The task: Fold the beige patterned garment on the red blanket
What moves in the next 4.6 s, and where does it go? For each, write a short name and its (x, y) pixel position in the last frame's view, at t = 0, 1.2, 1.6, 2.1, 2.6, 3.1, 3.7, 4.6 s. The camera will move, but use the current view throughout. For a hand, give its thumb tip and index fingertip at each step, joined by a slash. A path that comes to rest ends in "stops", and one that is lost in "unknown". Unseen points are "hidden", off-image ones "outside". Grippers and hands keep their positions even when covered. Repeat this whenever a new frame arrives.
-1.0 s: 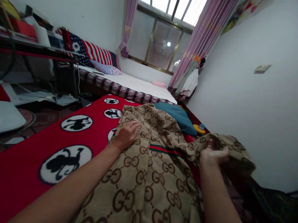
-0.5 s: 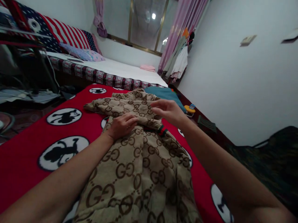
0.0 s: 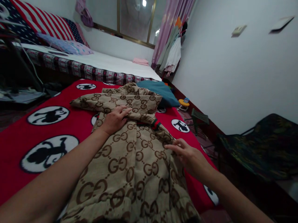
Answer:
beige patterned garment: (133, 146) (123, 136) (120, 136) (119, 134) (124, 129) (121, 128) (122, 131) (121, 142)
left hand: (126, 118)/(132, 110) (98, 107)/(104, 105) (94, 109)/(94, 100) (32, 110)/(33, 108) (118, 101)/(118, 96) (113, 101)/(110, 99) (118, 108)/(120, 105) (135, 123)/(138, 120)
right hand: (181, 158)/(166, 150) (131, 139)/(129, 124) (131, 139)/(129, 125) (131, 138)/(128, 126) (150, 111)/(148, 106) (143, 91)/(142, 93) (130, 98)/(127, 92) (153, 178)/(148, 167)

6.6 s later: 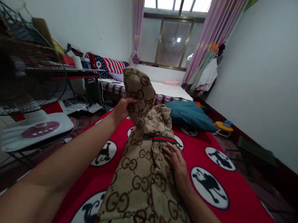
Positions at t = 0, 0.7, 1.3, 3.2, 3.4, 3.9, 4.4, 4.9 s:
beige patterned garment: (147, 152) (149, 157) (150, 155) (145, 163) (147, 162) (149, 156) (156, 115) (153, 124)
left hand: (137, 103)/(140, 99) (143, 127)/(144, 118) (162, 153)/(166, 140) (154, 144)/(160, 137) (138, 147)/(148, 148) (120, 171)/(138, 172) (138, 107)/(141, 109) (137, 124)/(132, 120)
right hand: (173, 152)/(167, 144) (163, 161)/(159, 153) (170, 175)/(164, 168) (159, 197)/(150, 176) (188, 196)/(166, 191) (171, 188)/(160, 176) (170, 118)/(170, 115) (172, 134)/(174, 128)

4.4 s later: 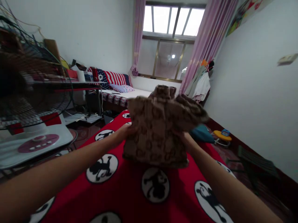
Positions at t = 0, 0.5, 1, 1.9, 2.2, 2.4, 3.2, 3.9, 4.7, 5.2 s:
beige patterned garment: (157, 129) (155, 138) (152, 160) (147, 160) (145, 160) (146, 160) (147, 159) (143, 142) (146, 144) (161, 153)
left hand: (142, 123)/(144, 123) (139, 138)/(134, 133) (137, 153)/(133, 143) (151, 138)/(150, 131) (145, 131)/(138, 126) (140, 130)/(132, 127) (139, 137)/(136, 131) (146, 172)/(160, 164) (123, 134)/(118, 126) (132, 155)/(129, 148)
right hand: (171, 132)/(171, 128) (174, 148)/(175, 141) (173, 158)/(175, 148) (151, 139)/(152, 133) (160, 137)/(165, 132) (161, 137)/(170, 134) (159, 139)/(161, 137) (178, 146)/(177, 145) (159, 159)/(178, 149) (190, 155)/(191, 145)

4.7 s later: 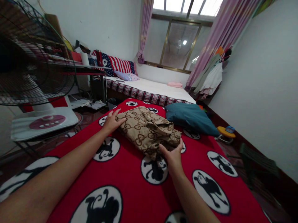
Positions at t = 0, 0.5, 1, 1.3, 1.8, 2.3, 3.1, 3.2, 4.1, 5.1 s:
beige patterned garment: (148, 130) (162, 139) (162, 144) (160, 145) (160, 144) (160, 144) (160, 145) (160, 144) (157, 145) (157, 146)
left hand: (125, 119)/(121, 111) (133, 139)/(131, 132) (158, 127)/(159, 124) (156, 133)/(157, 130) (159, 131)/(154, 136) (153, 130)/(153, 130) (160, 140)/(164, 142) (159, 139)/(166, 137) (159, 139)/(163, 132) (159, 139)/(164, 133)
right hand: (160, 145)/(180, 138) (192, 143)/(194, 135) (169, 135)/(168, 136) (168, 139)/(167, 137) (162, 142)/(159, 143) (162, 144)/(159, 143) (177, 138)/(175, 137) (176, 137)/(174, 135) (170, 126)/(166, 124) (181, 131)/(182, 133)

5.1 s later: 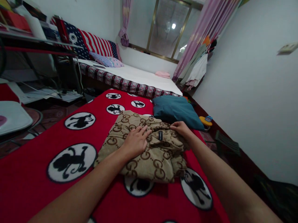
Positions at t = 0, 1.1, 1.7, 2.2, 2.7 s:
left hand: (146, 140)/(151, 131) (144, 144)/(153, 150) (154, 150)/(150, 150) (155, 150)/(155, 147) (132, 122)/(129, 113)
right hand: (170, 128)/(170, 129) (168, 155)/(168, 158) (164, 146)/(168, 143) (170, 145)/(166, 141) (175, 139)/(186, 135)

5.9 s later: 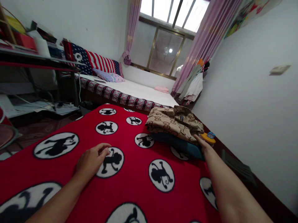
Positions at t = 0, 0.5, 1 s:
beige patterned garment: (175, 124) (175, 123) (128, 103)
folded teal cloth: (179, 144) (172, 146) (130, 130)
left hand: (107, 149)/(109, 147) (108, 148)/(111, 146) (80, 130)/(68, 123)
right hand: (193, 133)/(192, 134) (192, 135)/(193, 136) (142, 113)/(147, 99)

